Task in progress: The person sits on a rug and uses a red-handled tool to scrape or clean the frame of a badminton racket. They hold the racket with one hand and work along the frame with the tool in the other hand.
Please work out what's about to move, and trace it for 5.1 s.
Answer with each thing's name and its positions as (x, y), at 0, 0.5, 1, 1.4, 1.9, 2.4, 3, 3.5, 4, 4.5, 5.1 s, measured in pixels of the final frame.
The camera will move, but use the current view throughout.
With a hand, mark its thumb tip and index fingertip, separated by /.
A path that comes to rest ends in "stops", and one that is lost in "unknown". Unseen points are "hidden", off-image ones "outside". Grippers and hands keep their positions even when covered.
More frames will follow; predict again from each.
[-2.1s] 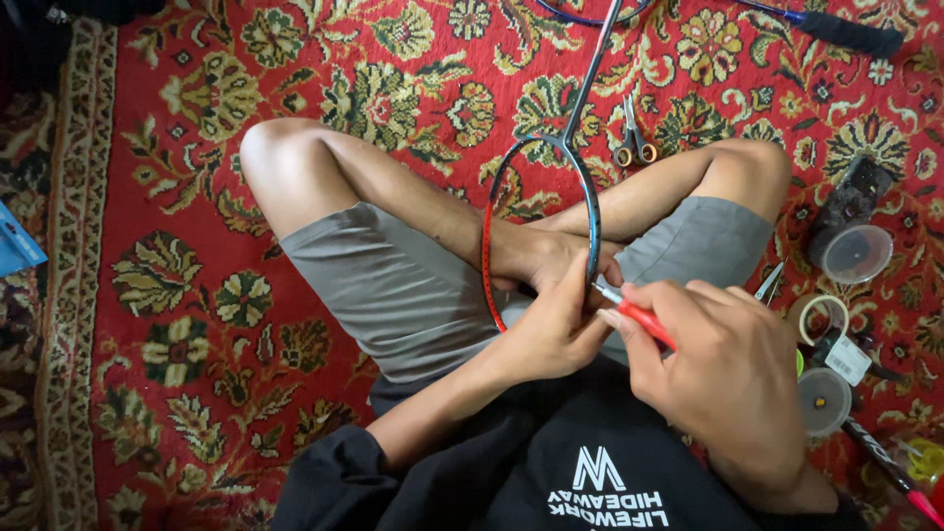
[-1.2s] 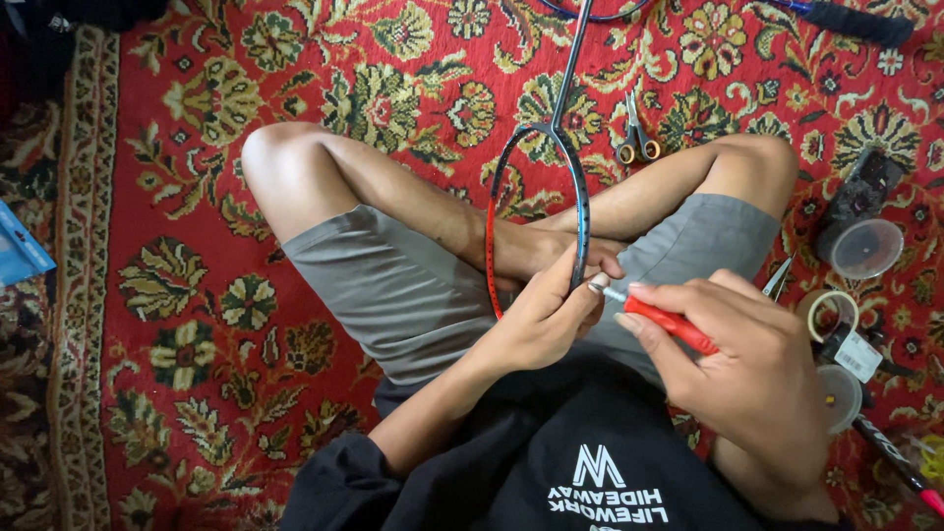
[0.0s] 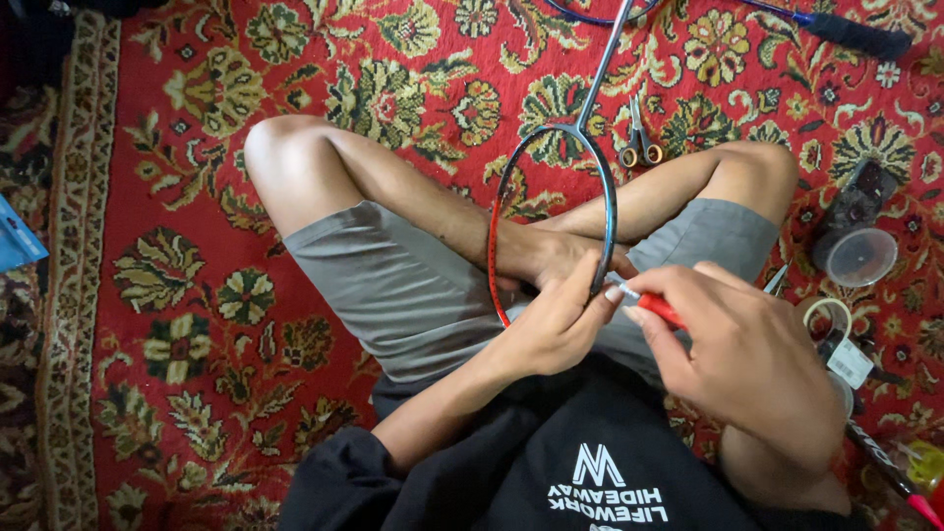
red and black unstrung badminton racket: (578, 130) (572, 123) (576, 127) (573, 131) (552, 131) (546, 129) (556, 138) (552, 127) (551, 125) (561, 134) (544, 117)
red-handled metal-tipped tool: (655, 305) (680, 311) (651, 316) (647, 316) (676, 321) (653, 316) (627, 319) (648, 316) (649, 319) (634, 329) (655, 312)
left hand: (619, 285)/(632, 280) (611, 279)/(622, 275) (611, 298)/(627, 285) (618, 308)/(624, 288) (607, 281)/(626, 271) (599, 276)/(619, 273) (630, 333)/(620, 302) (602, 286)/(615, 279) (594, 293)/(610, 291) (632, 353)/(610, 308) (594, 283)/(611, 276)
right hand: (643, 316)/(634, 292) (644, 304)/(655, 290) (631, 311)/(637, 290) (623, 308)/(645, 311) (647, 315)/(657, 296) (627, 313)/(629, 288) (627, 329)/(615, 313) (637, 328)/(650, 278) (626, 313)/(626, 300) (617, 327)/(633, 323) (624, 307)/(628, 286)

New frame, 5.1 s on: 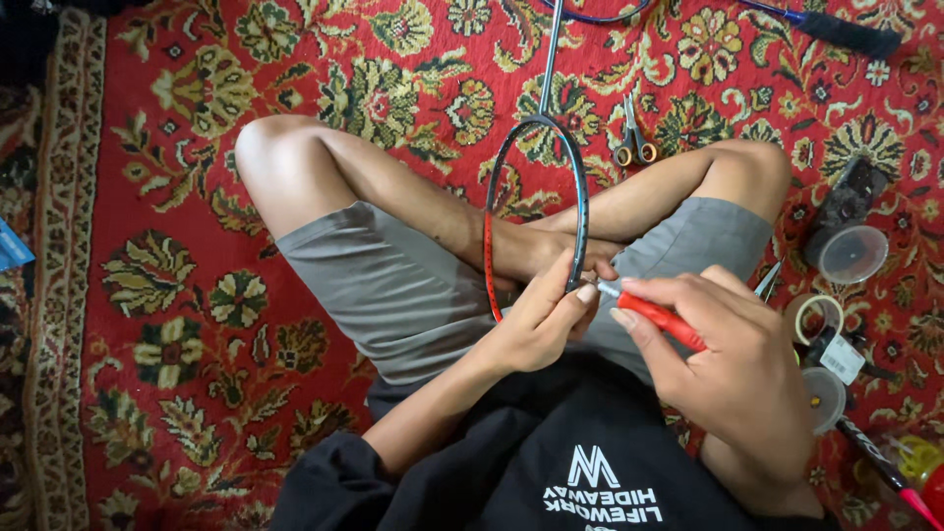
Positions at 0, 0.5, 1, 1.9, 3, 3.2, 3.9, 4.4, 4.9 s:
red and black unstrung badminton racket: (541, 118) (551, 126) (554, 129) (533, 130) stops
red-handled metal-tipped tool: (653, 314) (624, 318) (623, 326) (646, 310) (635, 318) (659, 321) (645, 326) (618, 325) (620, 318)
left hand: (592, 285)/(609, 277) (615, 321)/(613, 296) (614, 339)/(617, 304) (585, 292)/(609, 272) (589, 313)/(614, 298) (589, 307)/(606, 299) (587, 308)/(607, 302) (595, 325)/(606, 306) (594, 314)/(607, 309)
right hand: (623, 310)/(627, 289) (618, 326)/(614, 302) (619, 331)/(613, 316) (627, 305)/(621, 291) (608, 321)/(631, 308) (634, 323)/(639, 282) (628, 328)/(630, 309) (620, 338)/(613, 308) (616, 323)/(613, 310)

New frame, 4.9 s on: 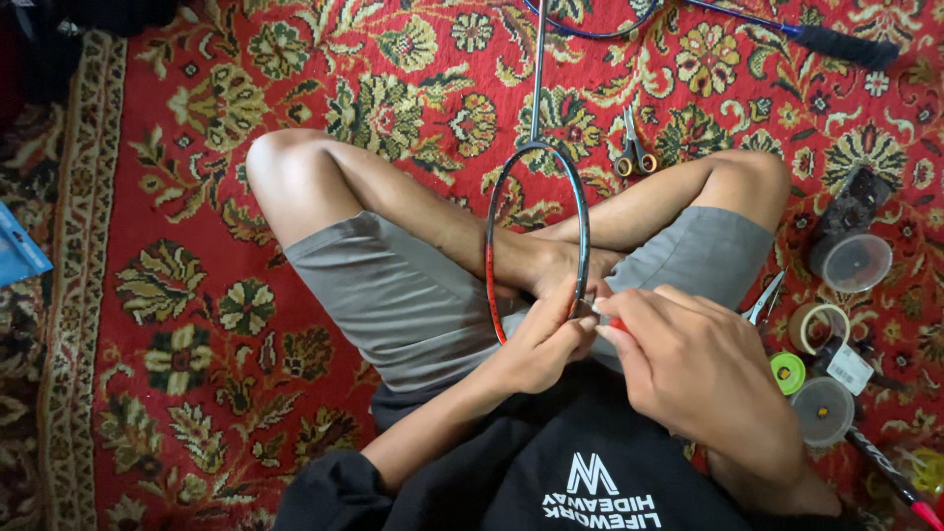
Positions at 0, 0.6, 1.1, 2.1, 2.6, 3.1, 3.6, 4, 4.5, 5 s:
red and black unstrung badminton racket: (534, 145) (528, 138) (532, 139) (537, 147) (526, 138) (530, 139) (540, 145) (532, 141) (518, 130) (519, 131)
red-handled metal-tipped tool: (617, 323) (650, 331) (645, 331) (630, 344) (653, 335) (637, 341) (612, 340) (612, 332) (652, 326) (633, 328)
left hand: (591, 319)/(604, 314) (587, 310)/(602, 307) (588, 310)/(603, 308) (610, 353)/(606, 322) (586, 312)/(597, 310) (582, 319)/(601, 310) (607, 341)/(605, 324) (596, 329)/(610, 306) (583, 301)/(596, 302) (581, 308)/(596, 298)
right hand: (612, 328)/(609, 315) (623, 326)/(621, 312) (624, 325)/(622, 309) (610, 341)/(631, 336) (626, 335)/(631, 311) (613, 336)/(614, 320) (611, 349)/(610, 335) (604, 339)/(606, 329) (624, 324)/(632, 302) (608, 319)/(613, 307)

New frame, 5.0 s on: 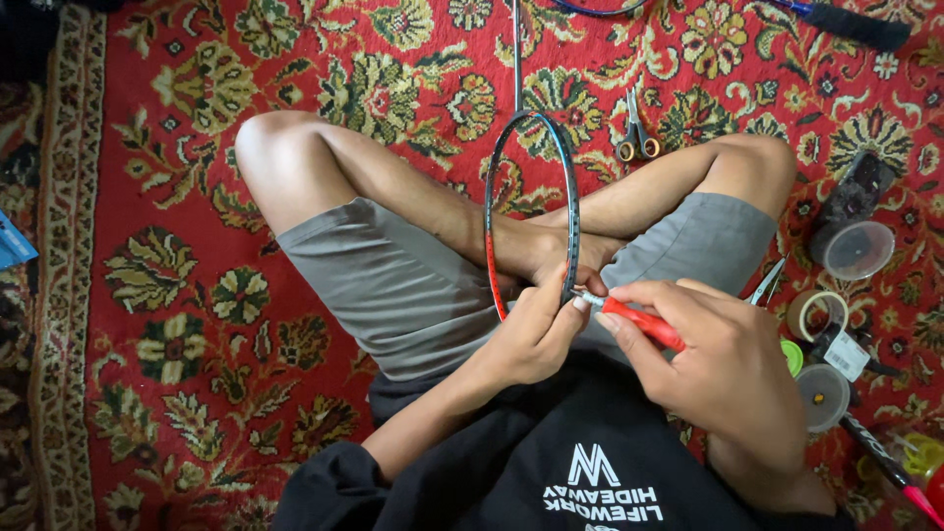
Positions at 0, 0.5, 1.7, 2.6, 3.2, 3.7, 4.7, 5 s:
left hand: (582, 299)/(598, 288) (602, 321)/(599, 298) (594, 314)/(603, 303) (585, 292)/(601, 289) (584, 289)/(595, 290) (595, 319)/(595, 295) (591, 290)/(598, 296) (596, 298)/(602, 290)
right hand: (611, 311)/(616, 298) (603, 323)/(619, 321) (610, 335)/(610, 307) (628, 315)/(639, 260) (613, 304)/(620, 289) (609, 321)/(630, 321) (619, 316)/(622, 297) (605, 327)/(603, 298)

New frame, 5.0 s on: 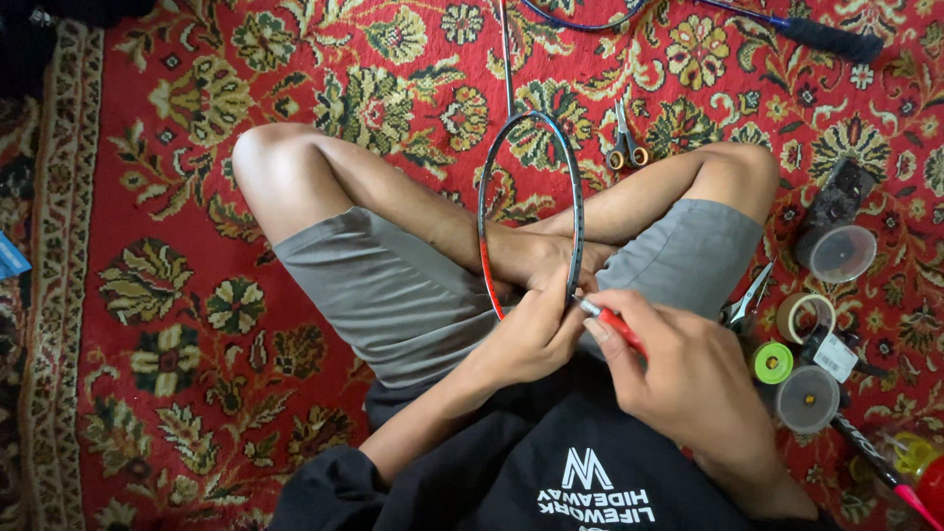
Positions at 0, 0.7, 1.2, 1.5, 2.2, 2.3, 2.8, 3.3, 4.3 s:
red and black unstrung badminton racket: (512, 119) (506, 116) stops
red-handled metal-tipped tool: (614, 323) (603, 316) (648, 308) (637, 309) (611, 324) (614, 324) (595, 308) (653, 315) (607, 318)
left hand: (589, 301)/(595, 294) (581, 314)/(592, 289) (577, 285)/(573, 299) (578, 287)/(579, 297) (591, 309)/(595, 292) (594, 312)/(596, 294) (590, 309)/(590, 288) (583, 286)/(593, 284) (592, 315)/(592, 284)
right hand: (598, 328)/(595, 300) (605, 317)/(584, 298) (619, 303)/(625, 283) (604, 303)/(612, 290) (595, 315)/(589, 311) (597, 318)/(600, 320) (601, 308)/(619, 335) (626, 316)/(637, 273) (601, 322)/(595, 301)

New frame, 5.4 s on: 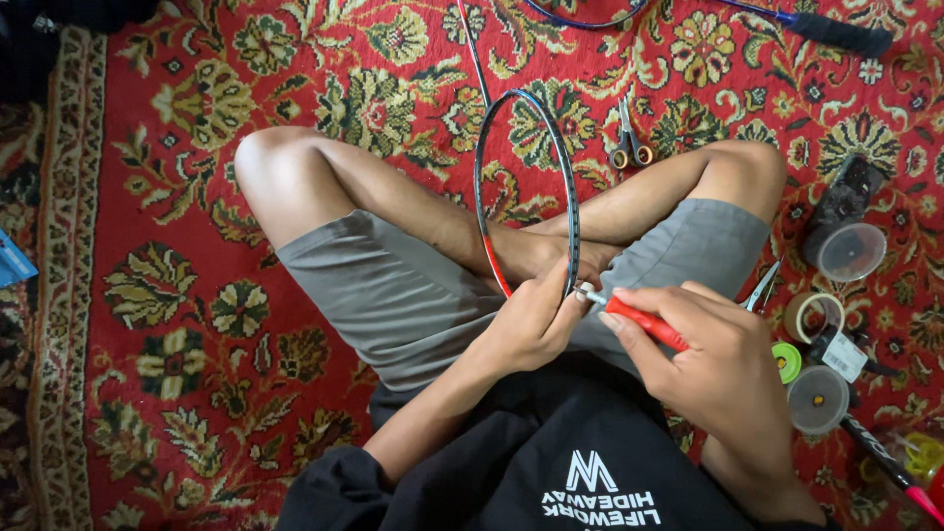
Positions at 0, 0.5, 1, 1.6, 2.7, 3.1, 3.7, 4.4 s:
red and black unstrung badminton racket: (490, 108) (491, 111) (493, 111) (493, 108) (488, 111) (497, 91) (578, 79) (569, 79)
red-handled metal-tipped tool: (637, 317) (601, 316) (600, 316) (647, 332) (594, 315) (616, 303) (675, 358) (829, 499)
left hand: (584, 291)/(593, 291) (592, 297)/(593, 281) (589, 301)/(595, 288) (584, 297)/(586, 295) (577, 304)/(587, 273) (586, 303)/(588, 274) (621, 268)/(623, 216) (617, 261)/(615, 215)
right hand: (611, 315)/(619, 298) (599, 318)/(596, 303) (604, 314)/(589, 303) (622, 326)/(623, 314) (598, 320)/(584, 301) (605, 297)/(603, 292) outside (772, 487)/(789, 433)

